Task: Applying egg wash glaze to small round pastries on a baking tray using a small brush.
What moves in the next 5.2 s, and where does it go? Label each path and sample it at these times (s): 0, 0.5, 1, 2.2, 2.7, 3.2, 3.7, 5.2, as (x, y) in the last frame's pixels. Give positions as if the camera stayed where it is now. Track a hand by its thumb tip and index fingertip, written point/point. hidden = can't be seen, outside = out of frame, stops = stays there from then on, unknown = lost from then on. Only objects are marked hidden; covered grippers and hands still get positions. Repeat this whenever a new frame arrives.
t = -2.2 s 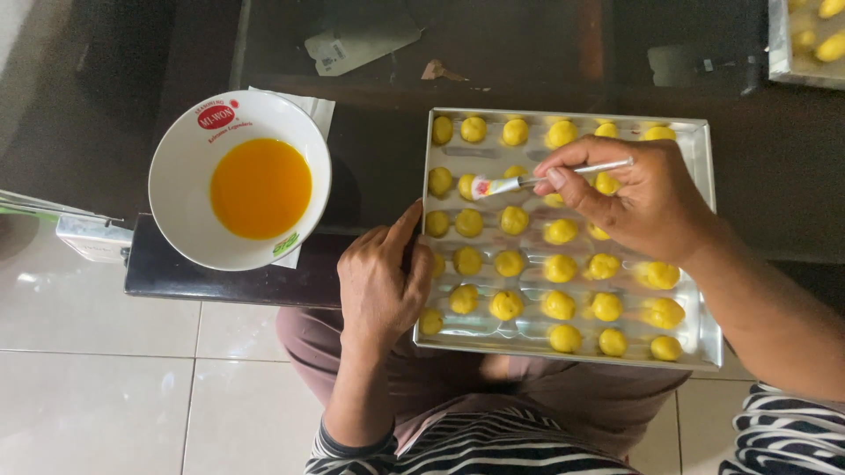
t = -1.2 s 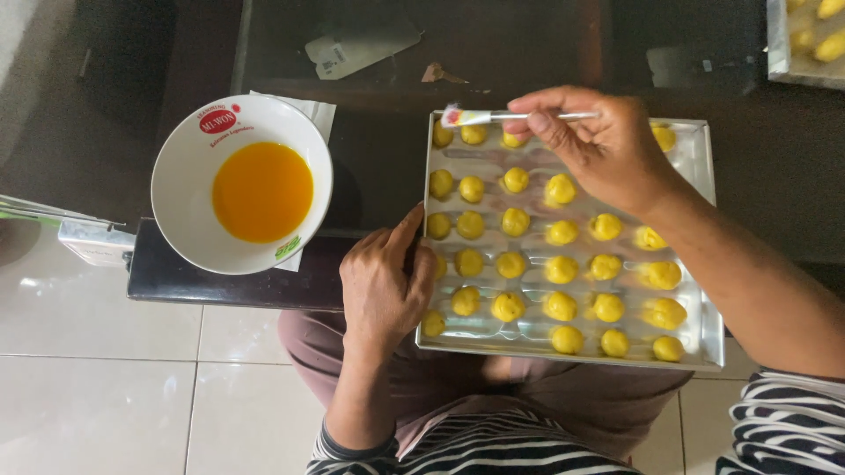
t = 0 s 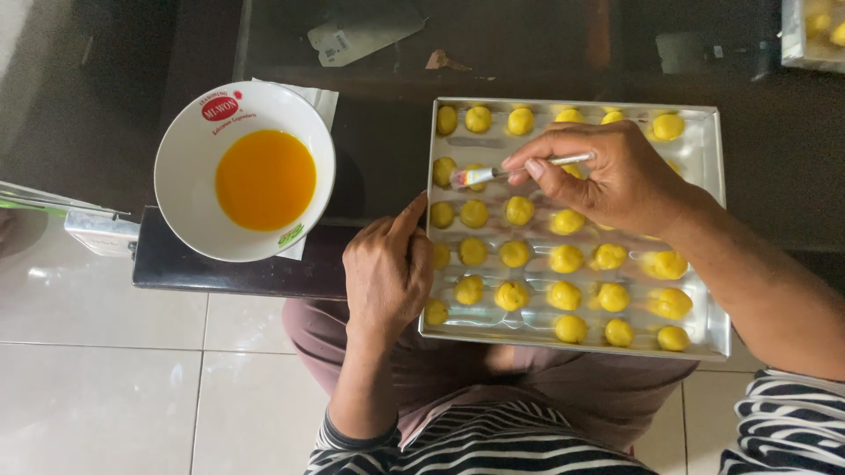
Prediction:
small pastry brush with clear handle: (523, 168) (523, 168) (516, 205) (507, 292) (538, 256) (550, 229) (554, 229) (555, 114)
right hand: (534, 169)/(515, 173) (539, 171)/(514, 172) (532, 206)/(507, 215) (531, 309)/(495, 299) (551, 263)/(528, 261) (561, 236)/(537, 237) (562, 240)/(543, 237) (569, 123)/(549, 110)

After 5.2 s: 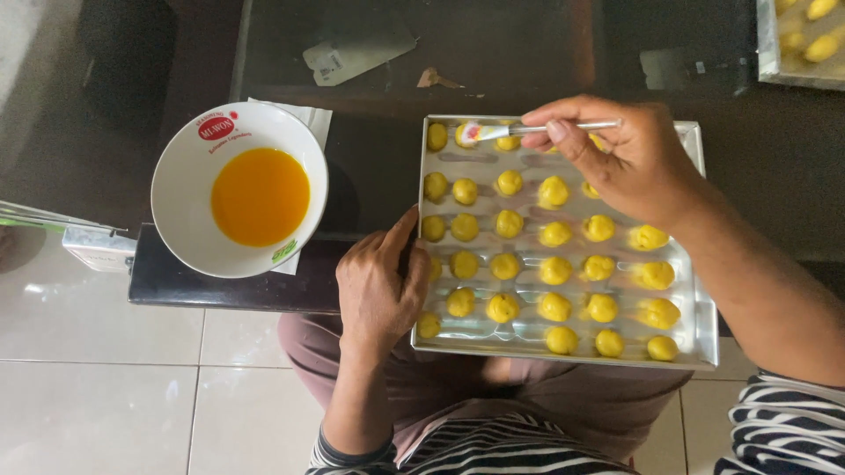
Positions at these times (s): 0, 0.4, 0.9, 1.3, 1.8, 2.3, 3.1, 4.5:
small pastry brush with clear handle: (539, 129) (548, 131) (578, 123) (590, 117) (582, 157) (591, 156) (583, 201) (549, 276)
right hand: (553, 138)/(533, 125) (560, 131)/(540, 128) (591, 121)/(571, 123) (597, 117)/(582, 115) (594, 157)/(574, 160) (594, 155)/(579, 156) (585, 202)/(570, 207) (563, 281)/(545, 288)

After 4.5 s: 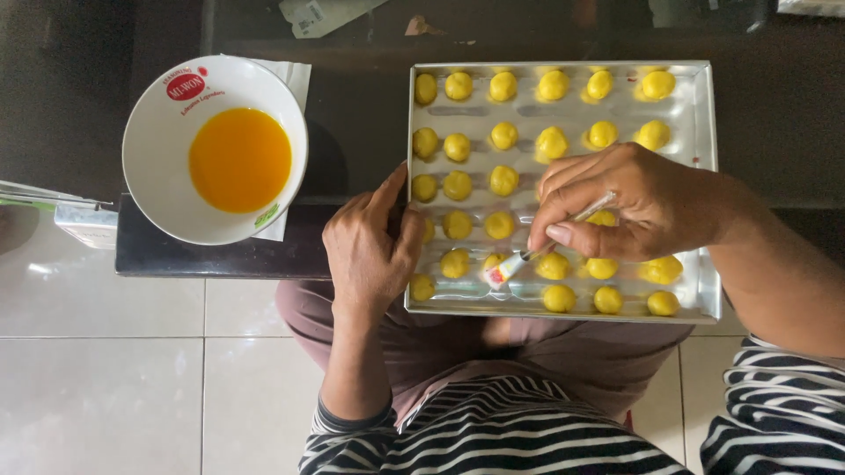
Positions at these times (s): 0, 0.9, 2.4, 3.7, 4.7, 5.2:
small pastry brush with clear handle: (548, 237) (613, 243) (625, 141) (641, 105) (680, 53) (693, 40)
right hand: (563, 242)/(544, 250) (618, 250)/(607, 260) (623, 134)/(618, 140) (632, 87)/(633, 98) (692, 32)/(678, 45) (702, 20)/(694, 28)

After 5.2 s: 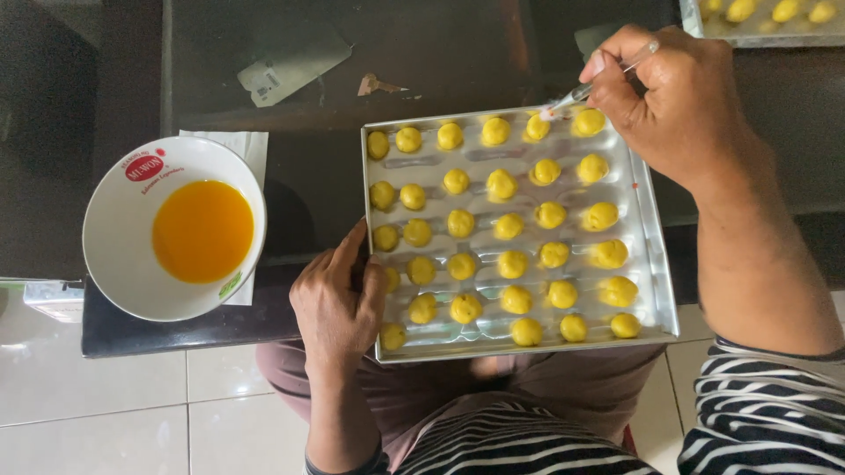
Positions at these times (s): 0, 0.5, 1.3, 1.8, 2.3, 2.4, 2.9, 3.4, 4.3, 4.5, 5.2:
small pastry brush with clear handle: (598, 82) (585, 100) (642, 64) (639, 64) (635, 68) (631, 76) (625, 102) (637, 104) (594, 115) (585, 127) (544, 172)
right hand: (602, 66)/(597, 72) (585, 86)/(584, 94) (639, 36)/(642, 57) (633, 38)/(640, 53) (632, 40)/(634, 58) (622, 54)/(627, 73) (617, 83)/(622, 89) (628, 78)/(633, 88) (585, 97)/(593, 104) (573, 109)/(581, 114) (532, 170)/(539, 165)

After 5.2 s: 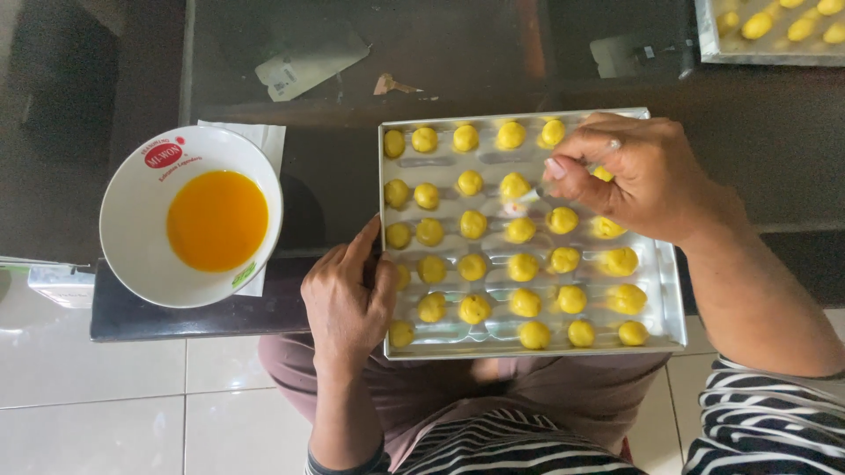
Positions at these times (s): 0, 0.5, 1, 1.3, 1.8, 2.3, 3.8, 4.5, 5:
small pastry brush with clear handle: (562, 177) (577, 158) (543, 172) (541, 184) (505, 181) (494, 181) (491, 216) (541, 197) (526, 212)
right hand: (551, 174)/(557, 170) (566, 142)/(575, 147) (537, 175)/(539, 172) (536, 194)/(535, 185) (511, 200)/(498, 184) (505, 183)/(502, 179) (501, 210)/(494, 219) (544, 193)/(544, 189) (533, 208)/(530, 209)

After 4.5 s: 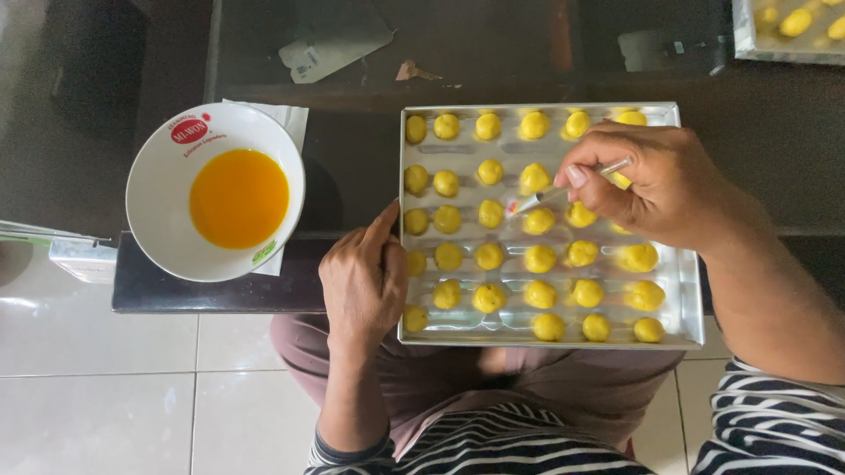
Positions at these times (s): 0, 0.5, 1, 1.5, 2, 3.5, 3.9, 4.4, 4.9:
small pastry brush with clear handle: (568, 186) (552, 200) (597, 183) (595, 181) (585, 186) (628, 171) (688, 163) (695, 162) (686, 193)
right hand: (572, 183)/(572, 178) (559, 196)/(556, 198) (593, 169)/(598, 166) (593, 171)/(601, 169) (576, 176)/(589, 175) (626, 154)/(629, 146) (685, 138)/(684, 135) (688, 135)/(689, 140) (677, 186)/(672, 172)

